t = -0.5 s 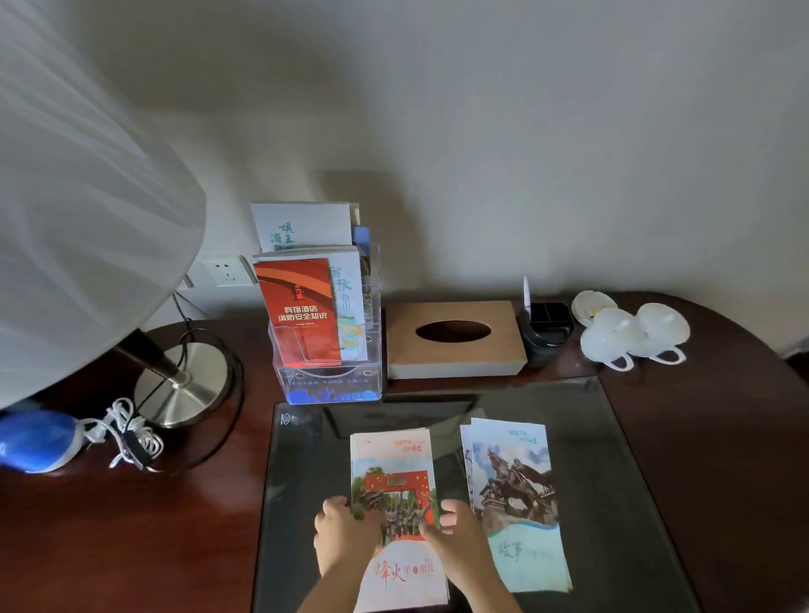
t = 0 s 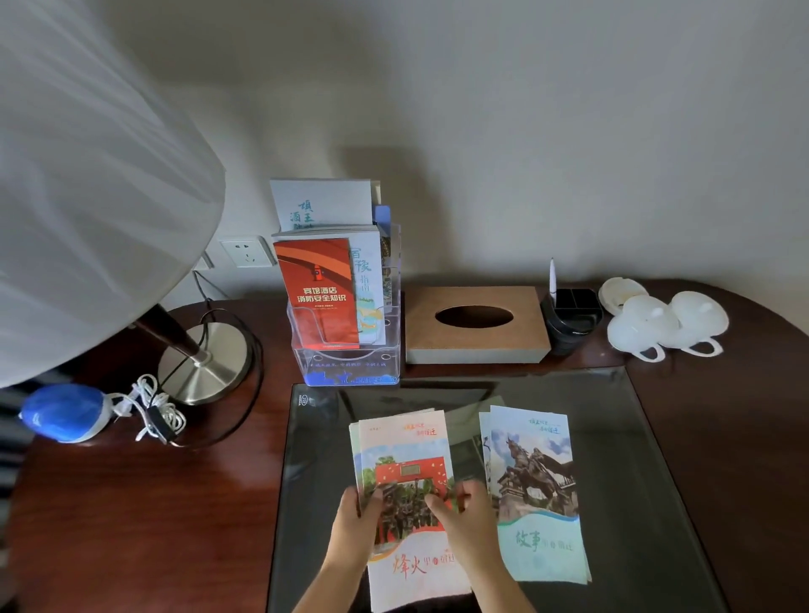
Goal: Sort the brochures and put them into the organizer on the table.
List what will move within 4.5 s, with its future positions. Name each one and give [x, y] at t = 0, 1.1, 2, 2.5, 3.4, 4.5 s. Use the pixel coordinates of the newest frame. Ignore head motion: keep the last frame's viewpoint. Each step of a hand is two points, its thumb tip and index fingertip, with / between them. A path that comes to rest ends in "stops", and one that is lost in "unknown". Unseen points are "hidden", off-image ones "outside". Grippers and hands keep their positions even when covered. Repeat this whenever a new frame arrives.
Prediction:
stack of brochures with pink and red cover: [410, 508] [468, 500] [536, 489] [531, 492] [462, 447] [434, 445]
stack of brochures with light blue cover: [533, 492] [533, 492] [569, 530] [586, 548] hidden hidden
left hand: [379, 490]/[376, 493] [402, 469]/[416, 494] [520, 500]/[496, 472] [507, 461]/[498, 460] [441, 467]/[442, 426] [428, 460]/[435, 429]
right hand: [425, 498]/[446, 492] [494, 502]/[502, 484] [541, 494]/[563, 474] [534, 498]/[566, 485] [474, 462]/[476, 428] [423, 450]/[414, 386]

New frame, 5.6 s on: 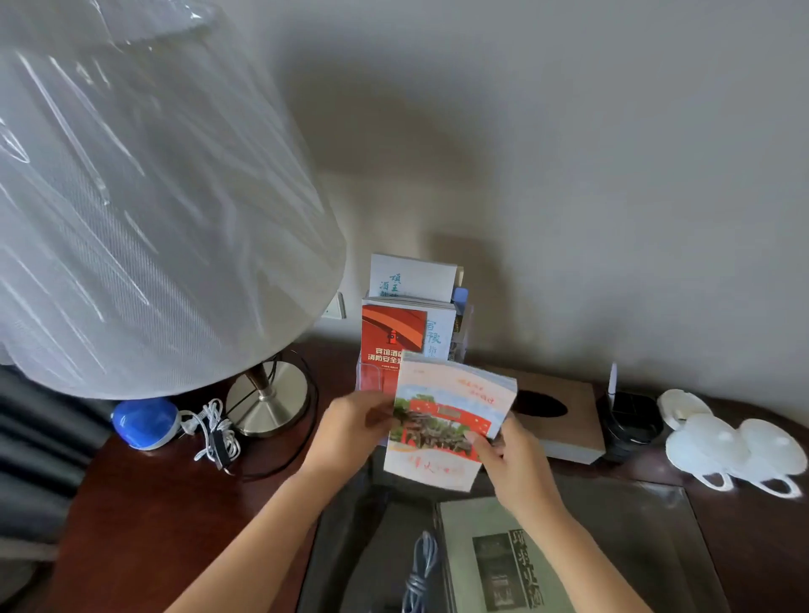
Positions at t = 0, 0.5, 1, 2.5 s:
stack of brochures with pink and red cover: [444, 423] [402, 361] [394, 382] [392, 385]
left hand: [389, 424]/[399, 409] [359, 365]/[364, 349] [363, 378]/[357, 366] [354, 379]/[344, 378]
right hand: [468, 436]/[477, 405] [424, 366]/[432, 352] [416, 384]/[423, 369] [423, 401]/[435, 390]

